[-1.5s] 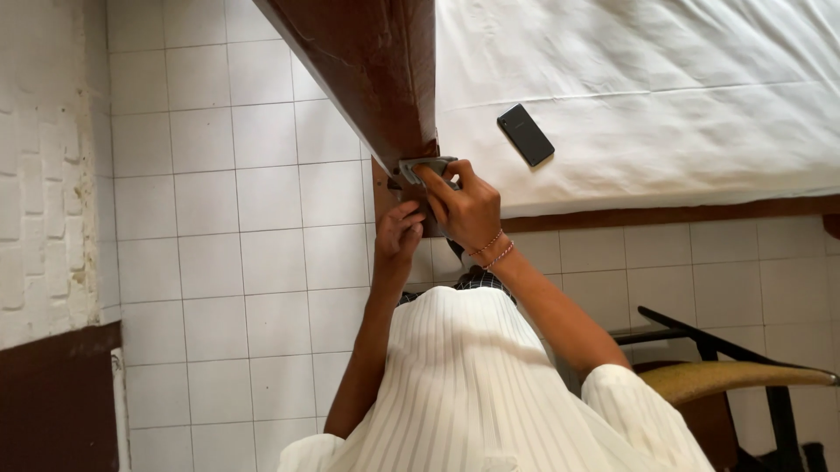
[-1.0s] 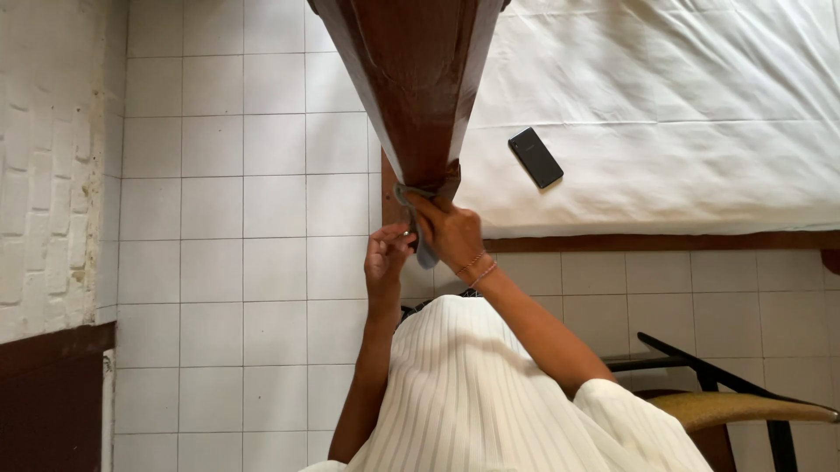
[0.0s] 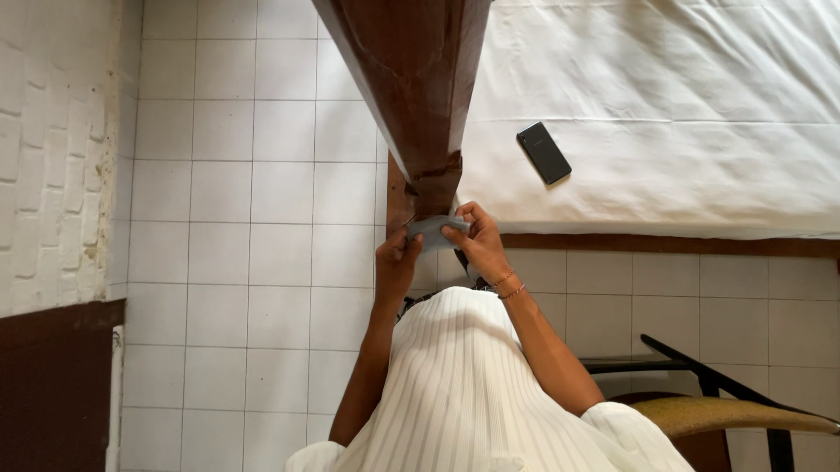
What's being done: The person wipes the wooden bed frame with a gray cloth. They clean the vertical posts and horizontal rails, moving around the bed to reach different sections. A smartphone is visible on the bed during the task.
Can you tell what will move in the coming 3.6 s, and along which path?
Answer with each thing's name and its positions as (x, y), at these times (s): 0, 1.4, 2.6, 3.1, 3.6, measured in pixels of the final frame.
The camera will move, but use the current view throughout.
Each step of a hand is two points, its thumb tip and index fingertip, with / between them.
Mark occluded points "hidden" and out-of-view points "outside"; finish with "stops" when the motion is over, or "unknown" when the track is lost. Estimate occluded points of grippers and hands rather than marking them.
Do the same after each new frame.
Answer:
gray cloth: (436, 232) (417, 190) (430, 208) (435, 199) (415, 261)
left hand: (420, 235)/(424, 237) (428, 202)/(397, 179) (430, 195)/(433, 188) (422, 187)/(442, 173) (414, 281)/(410, 247)
right hand: (444, 229)/(454, 219) (468, 238)/(462, 244) (498, 226)/(491, 230) (483, 238)/(477, 242) (453, 271)/(457, 240)

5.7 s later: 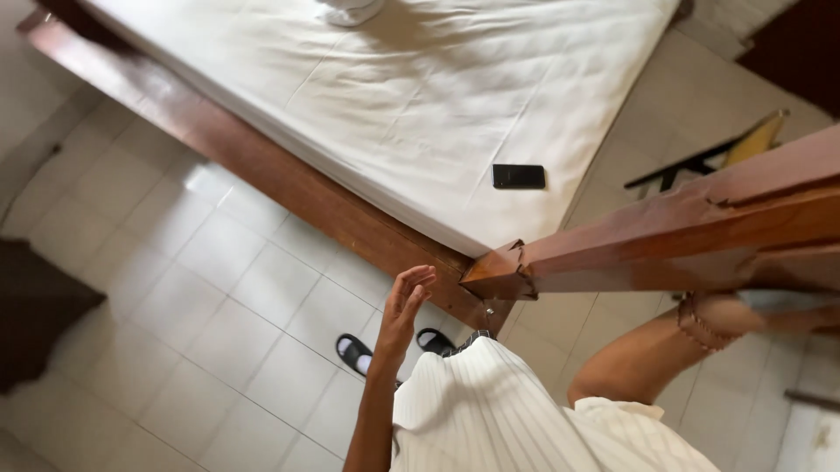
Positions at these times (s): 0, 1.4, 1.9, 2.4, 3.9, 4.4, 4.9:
gray cloth: (781, 300) (681, 269) (736, 214) (764, 170) (586, 257) (537, 256) (517, 279)
left hand: (421, 287)/(427, 270) (628, 200)/(652, 198) (617, 216)/(662, 215) (615, 214)/(657, 214) (617, 136)/(655, 208) (615, 141)/(651, 212) (552, 185)/(560, 199)
right hand: (823, 317)/outside (646, 245)/(706, 261) (708, 210)/(783, 204) (751, 171)/outside (591, 230)/(632, 308) (542, 238)/(577, 281) (507, 271)/(522, 277)

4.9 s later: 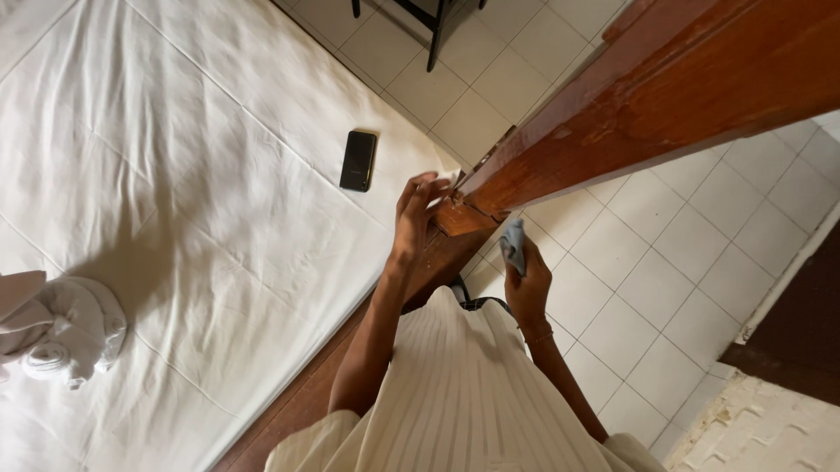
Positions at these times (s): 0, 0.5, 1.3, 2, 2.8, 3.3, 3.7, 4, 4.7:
gray cloth: (513, 244) (483, 230) (463, 226) (446, 204) (478, 225) (460, 221) (478, 229) (480, 233) (472, 219)
left hand: (424, 187)/(436, 176) (465, 253)/(466, 224) (467, 221)/(463, 229) (456, 195)/(444, 201) (488, 238)/(482, 218) (464, 227)/(459, 212) (481, 235)/(480, 222) (483, 235)/(480, 220) (471, 236)/(476, 212)
right hand: (504, 252)/(512, 237) (491, 226)/(484, 218) (486, 264)/(507, 242) (492, 256)/(502, 241) (490, 251)/(496, 240) (504, 252)/(510, 240) (499, 254)/(504, 240) stops

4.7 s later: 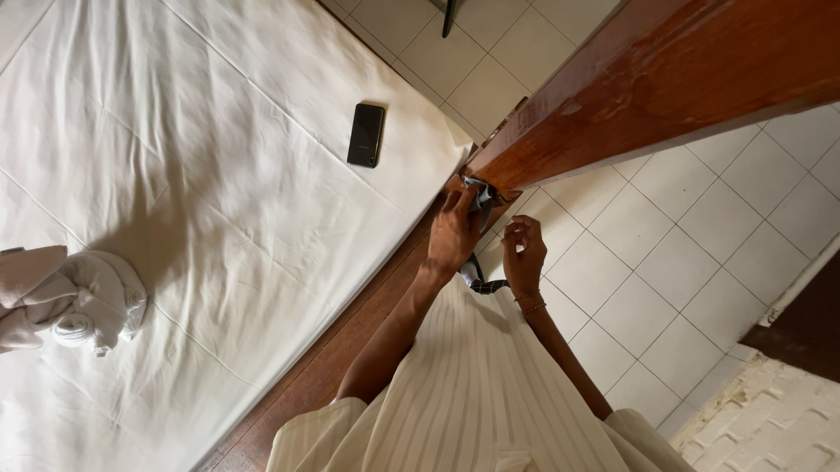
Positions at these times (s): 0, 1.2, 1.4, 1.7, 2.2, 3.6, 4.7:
gray cloth: (482, 195) (487, 205) (491, 218) (482, 221) (493, 206) (504, 246) (499, 229)
left hand: (480, 213)/(485, 187) (490, 217)/(496, 194) (496, 217)/(493, 206) (475, 214)/(480, 209) (496, 214)/(497, 191) (510, 232)/(522, 222) (484, 238)/(490, 222)
right hand: (510, 232)/(513, 219) (520, 231)/(523, 224) (520, 230)/(522, 222) (521, 228)/(522, 221) (519, 228)/(520, 222) (533, 226)/(523, 213) (525, 227)/(521, 223)

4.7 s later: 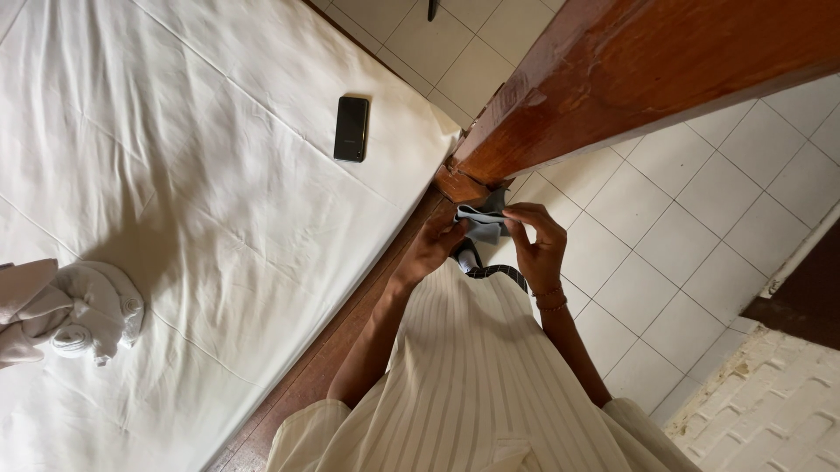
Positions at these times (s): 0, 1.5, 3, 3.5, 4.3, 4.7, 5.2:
gray cloth: (483, 219) (481, 239) (483, 250) (497, 236) (534, 237) (523, 231) (551, 285)
left hand: (469, 229)/(475, 211) (481, 243)/(465, 238) (400, 224)/(458, 207) (483, 245)/(494, 243) (503, 250)/(507, 273) (499, 234)/(517, 225) (525, 230)/(536, 256)
right hand: (508, 216)/(503, 212) (481, 244)/(491, 209) (509, 244)/(511, 237) (541, 221)/(508, 226) (539, 257)/(533, 253) (539, 243)/(538, 220) (562, 261)/(567, 275)

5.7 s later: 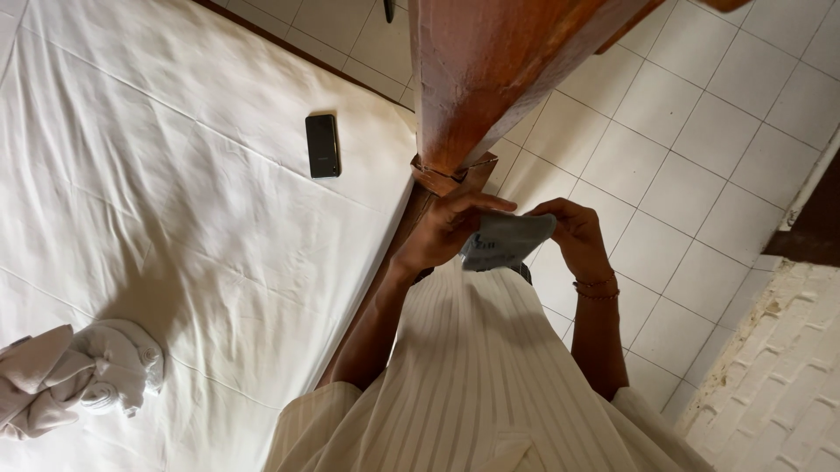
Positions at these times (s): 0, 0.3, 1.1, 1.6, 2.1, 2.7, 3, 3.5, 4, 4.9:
gray cloth: (505, 241) (506, 235) (476, 226) (498, 221) (458, 165) (451, 197) (450, 193) (448, 198) (451, 199) (449, 191)
left hand: (482, 217)/(513, 203) (483, 235)/(512, 204) (467, 212)/(475, 237) (498, 254)/(503, 225) (426, 195)/(419, 153) (442, 203)/(435, 166) (444, 205)/(433, 166) (440, 203)/(430, 164) (406, 191)/(419, 158) (346, 313)/(362, 282)
right hand: (538, 219)/(532, 211) (534, 230)/(529, 221) (504, 209)/(520, 178) (546, 198)/(501, 199) (469, 175)/(501, 126) (446, 201)/(474, 156) (444, 192)/(476, 152) (455, 180)/(464, 160) (455, 186)/(472, 166) (477, 160)/(450, 167)

